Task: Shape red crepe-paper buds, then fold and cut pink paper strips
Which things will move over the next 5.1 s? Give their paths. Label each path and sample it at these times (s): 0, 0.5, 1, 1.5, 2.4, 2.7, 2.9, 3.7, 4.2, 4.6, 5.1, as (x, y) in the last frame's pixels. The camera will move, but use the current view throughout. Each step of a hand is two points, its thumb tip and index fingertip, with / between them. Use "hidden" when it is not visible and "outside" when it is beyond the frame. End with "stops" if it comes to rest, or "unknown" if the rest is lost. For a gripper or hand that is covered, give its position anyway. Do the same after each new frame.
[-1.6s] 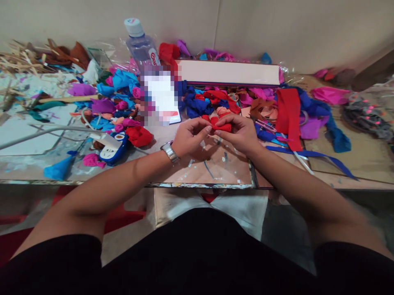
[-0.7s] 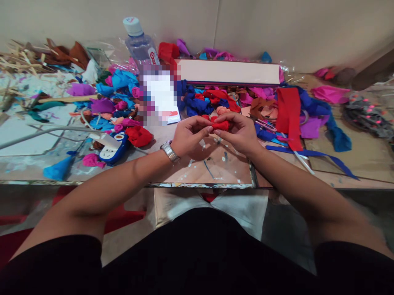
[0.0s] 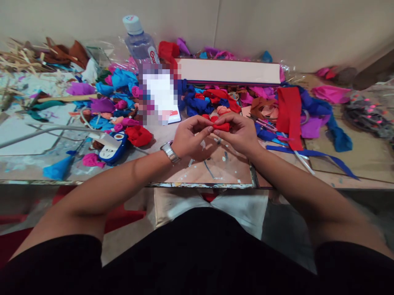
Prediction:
right hand: (213, 132)/(217, 126) (211, 133)/(216, 126) (210, 133)/(216, 128) (214, 133)/(220, 116) (212, 137)/(215, 120) (212, 134)/(215, 123) (213, 135)/(215, 123) (214, 131)/(218, 122) (213, 133)/(216, 124) (212, 134)/(215, 125) (214, 134)/(217, 121)

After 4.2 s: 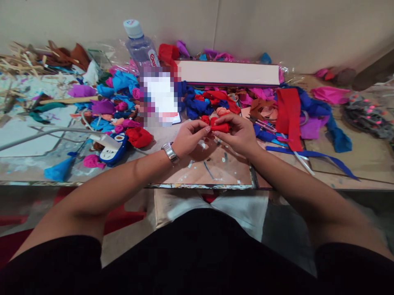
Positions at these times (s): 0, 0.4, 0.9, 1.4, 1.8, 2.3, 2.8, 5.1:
left hand: (214, 128)/(211, 131) (213, 126)/(210, 133) (216, 129)/(212, 130) (215, 128)/(212, 131) (218, 131)/(213, 135) (216, 131)/(211, 139) (220, 137)/(214, 140) (222, 147)/(222, 144)
right hand: (213, 134)/(216, 125) (212, 135)/(215, 127) (213, 135)/(216, 123) (211, 138)/(216, 117) (214, 132)/(216, 120) (214, 136)/(215, 114) (217, 128)/(220, 115) (148, 113)/(142, 101)

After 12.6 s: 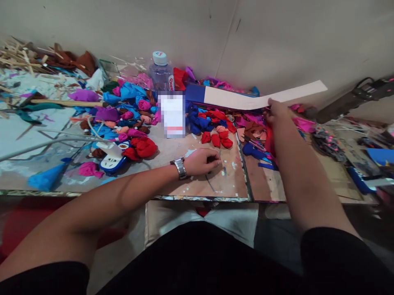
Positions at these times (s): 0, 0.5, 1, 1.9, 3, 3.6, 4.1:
pale pink folded paper strip: hidden hidden (310, 113) (241, 164) (216, 141) (214, 138) (214, 138)
left hand: (220, 162)/(218, 165) (221, 162)/(218, 165) (214, 138)/(220, 145) (202, 155)/(199, 153) (216, 148)/(211, 132) (208, 151)/(208, 132) (209, 152)/(210, 136)

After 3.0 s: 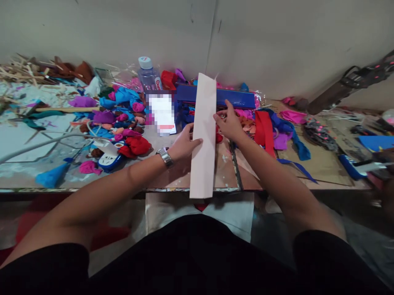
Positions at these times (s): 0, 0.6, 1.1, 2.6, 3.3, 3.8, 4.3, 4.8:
pale pink folded paper strip: (204, 135) (203, 133) (203, 133) (203, 129) (204, 126) (203, 124) stops
left hand: (204, 141)/(199, 127) (198, 146)/(198, 128) (199, 147)/(199, 132) (198, 150)/(201, 130) (196, 148)/(194, 126) stops

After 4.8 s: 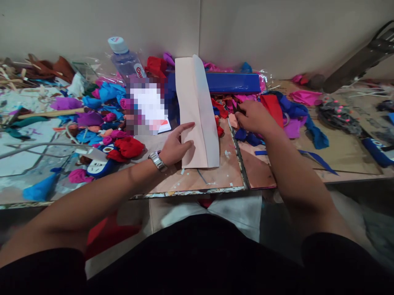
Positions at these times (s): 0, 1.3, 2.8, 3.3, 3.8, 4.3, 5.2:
pink-handled snips: hidden hidden hidden (239, 129) (227, 203) (219, 188) (216, 193)
left hand: (192, 143)/(194, 124) (194, 142)/(196, 127) (194, 139)/(199, 139) (201, 152)/(200, 142) (202, 149)/(203, 142) (202, 147)/(201, 140) (209, 164)/(217, 151)
right hand: (235, 114)/(236, 118) (218, 119)/(216, 119) unknown

